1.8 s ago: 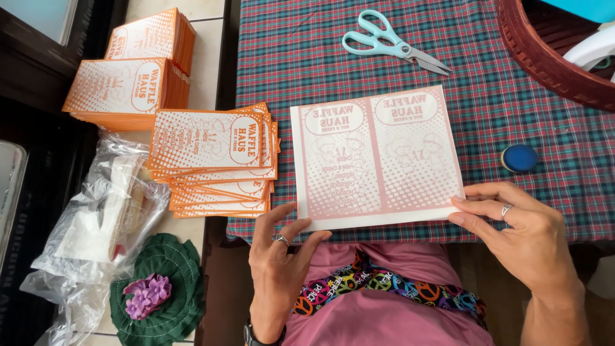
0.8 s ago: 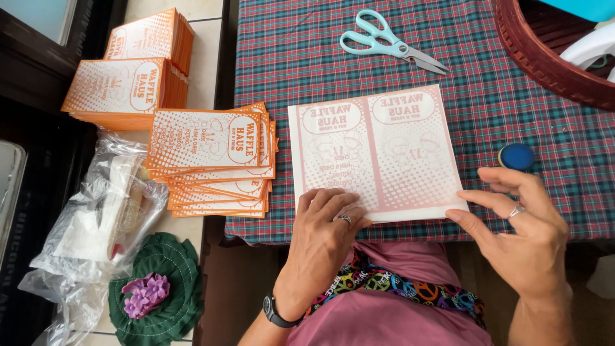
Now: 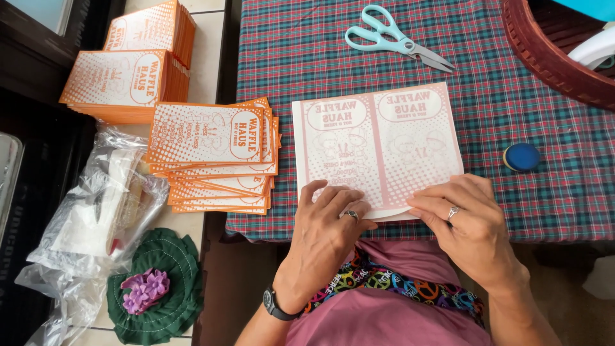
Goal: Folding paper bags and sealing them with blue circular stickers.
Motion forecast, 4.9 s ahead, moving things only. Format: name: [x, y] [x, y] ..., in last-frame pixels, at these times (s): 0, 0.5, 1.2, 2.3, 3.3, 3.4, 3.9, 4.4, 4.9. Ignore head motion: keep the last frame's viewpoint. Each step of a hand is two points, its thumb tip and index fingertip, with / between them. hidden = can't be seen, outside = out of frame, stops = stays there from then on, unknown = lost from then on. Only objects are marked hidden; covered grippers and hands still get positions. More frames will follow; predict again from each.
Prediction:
left hand: [378, 215]/[366, 211] [376, 209]/[365, 210] [366, 202]/[365, 204] [308, 221]/[305, 207] [305, 216]/[303, 218] [308, 217]/[305, 220] [305, 210]/[304, 215] [306, 207]/[303, 212] [309, 206]/[304, 211]
right hand: [408, 209]/[411, 204] [407, 213]/[411, 205] [405, 197]/[414, 202] [381, 211]/[386, 208] [376, 215]/[379, 212] [377, 219]/[379, 209] [381, 211]/[382, 204] stops

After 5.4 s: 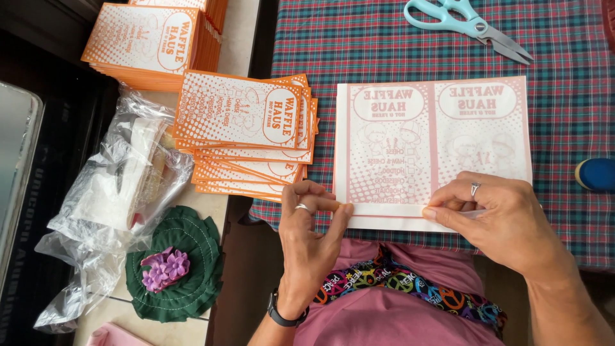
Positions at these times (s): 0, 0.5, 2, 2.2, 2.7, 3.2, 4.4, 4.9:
small round blue-lidded jar: [598, 175] [598, 175] [598, 175] [598, 175] [598, 175] [598, 176] [600, 224] [499, 226]
left hand: [346, 204]/[333, 209] [368, 229]/[376, 207] [384, 234]/[457, 217] [385, 235]/[456, 214] [377, 233]/[454, 214] [371, 230]/[451, 215] [389, 241]/[449, 214] [403, 240]/[410, 215]
right hand: [427, 215]/[429, 208] [427, 213]/[433, 208] [473, 218]/[481, 209] [476, 217]/[490, 210] [497, 215]/[511, 205] [575, 183]/[602, 178] [572, 226]/[596, 207] [480, 238]/[485, 217]

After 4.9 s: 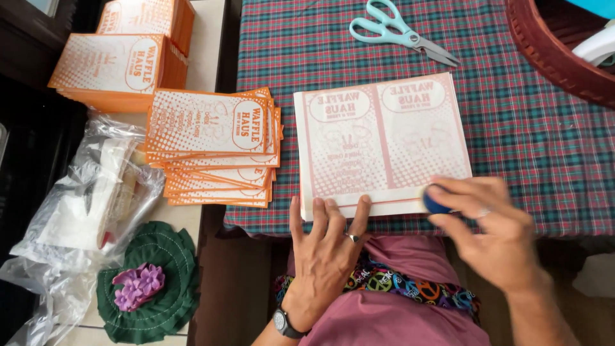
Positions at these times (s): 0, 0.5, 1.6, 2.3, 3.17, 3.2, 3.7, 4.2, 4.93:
printed Waffle Haus paper sheet: [382, 141] [381, 141] [383, 144] [385, 143] [385, 144] [385, 144] [404, 154] [375, 142] [378, 132]
small round blue-lidded jar: [438, 199] [357, 202] hidden hidden hidden hidden [271, 194] stops
left hand: [364, 227]/[365, 200] [369, 235]/[361, 196] [358, 214]/[352, 198] [287, 193]/[287, 175] [312, 211]/[309, 212] [311, 210]/[308, 213] [364, 240]/[354, 237] [373, 209]/[383, 202] [409, 210]/[397, 207]
right hand: [428, 214]/[429, 194] [355, 217]/[361, 186] [389, 213]/[389, 202] [382, 218]/[390, 202] [379, 225]/[388, 202] [379, 226]/[388, 202] [384, 205]/[382, 207] [437, 180]/[430, 181] [443, 199]/[448, 195]

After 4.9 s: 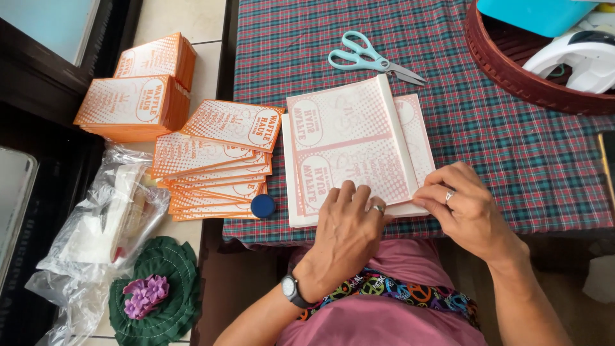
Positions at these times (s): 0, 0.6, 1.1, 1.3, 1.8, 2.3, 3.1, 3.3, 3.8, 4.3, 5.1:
left hand: [383, 212]/[373, 210] [406, 193]/[390, 197] [402, 194]/[387, 197] [401, 193]/[387, 198] [402, 196]/[387, 199] [398, 196]/[391, 188] [355, 203]/[338, 205] [323, 203]/[314, 206] [315, 204]/[308, 209] [306, 202]/[301, 202] [322, 205]/[312, 188]
right hand: [413, 200]/[416, 197] [420, 193]/[424, 189] [417, 194]/[426, 195] [416, 194]/[424, 195] [414, 195]/[423, 195] [424, 195]/[437, 189] [406, 218]/[392, 206] [397, 215]/[379, 206] [409, 213]/[378, 204] [405, 215]/[379, 204] [414, 217]/[380, 206]

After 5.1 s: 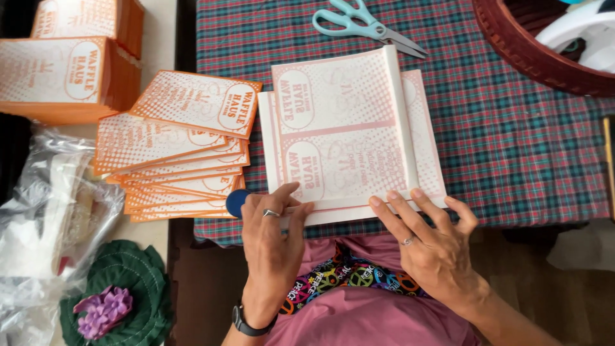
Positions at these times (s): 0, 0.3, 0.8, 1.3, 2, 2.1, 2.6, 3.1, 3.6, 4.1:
left hand: [308, 203]/[296, 185] [293, 208]/[304, 196] [322, 228]/[332, 204] [357, 209]/[324, 207] [235, 209]/[253, 196] [227, 212]/[238, 197] [255, 204]/[242, 196] [342, 223]/[344, 199] [337, 217]/[334, 192] [338, 219]/[343, 198]
right hand: [410, 214]/[374, 202] [405, 210]/[375, 201] [428, 217]/[369, 209] [409, 215]/[368, 206] [405, 214]/[368, 206] [410, 214]/[370, 205] [408, 210]/[373, 205] [412, 212]/[373, 205] [410, 211]/[376, 204] [435, 212]/[400, 199]

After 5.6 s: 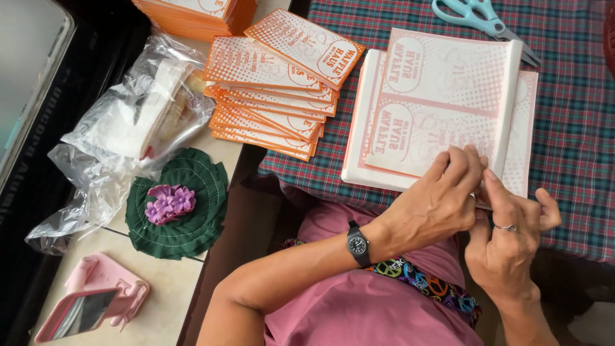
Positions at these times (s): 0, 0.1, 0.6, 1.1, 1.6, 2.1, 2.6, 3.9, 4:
printed Waffle Haus paper sheet: [444, 106] [443, 106] [440, 108] [446, 111] [447, 111] [449, 108] [449, 108] [413, 233] [406, 236]
small round blue-lidded jar: hidden hidden hidden hidden [480, 181] [501, 189] [546, 192] outside outside
left hand: [469, 185]/[479, 156] [470, 185]/[479, 156] [473, 196]/[481, 170] [379, 180]/[397, 151] [463, 208]/[486, 177] [441, 200]/[440, 177] [444, 201]/[438, 179] [477, 250]/[489, 234] [467, 238]/[484, 216]
right hand: [489, 203]/[488, 177] [488, 203]/[487, 177] [487, 204]/[490, 178] [488, 205]/[488, 185] [467, 209]/[466, 196] [474, 195]/[485, 193] [514, 192]/[531, 190] [469, 256]/[470, 238] [464, 258]/[465, 239]

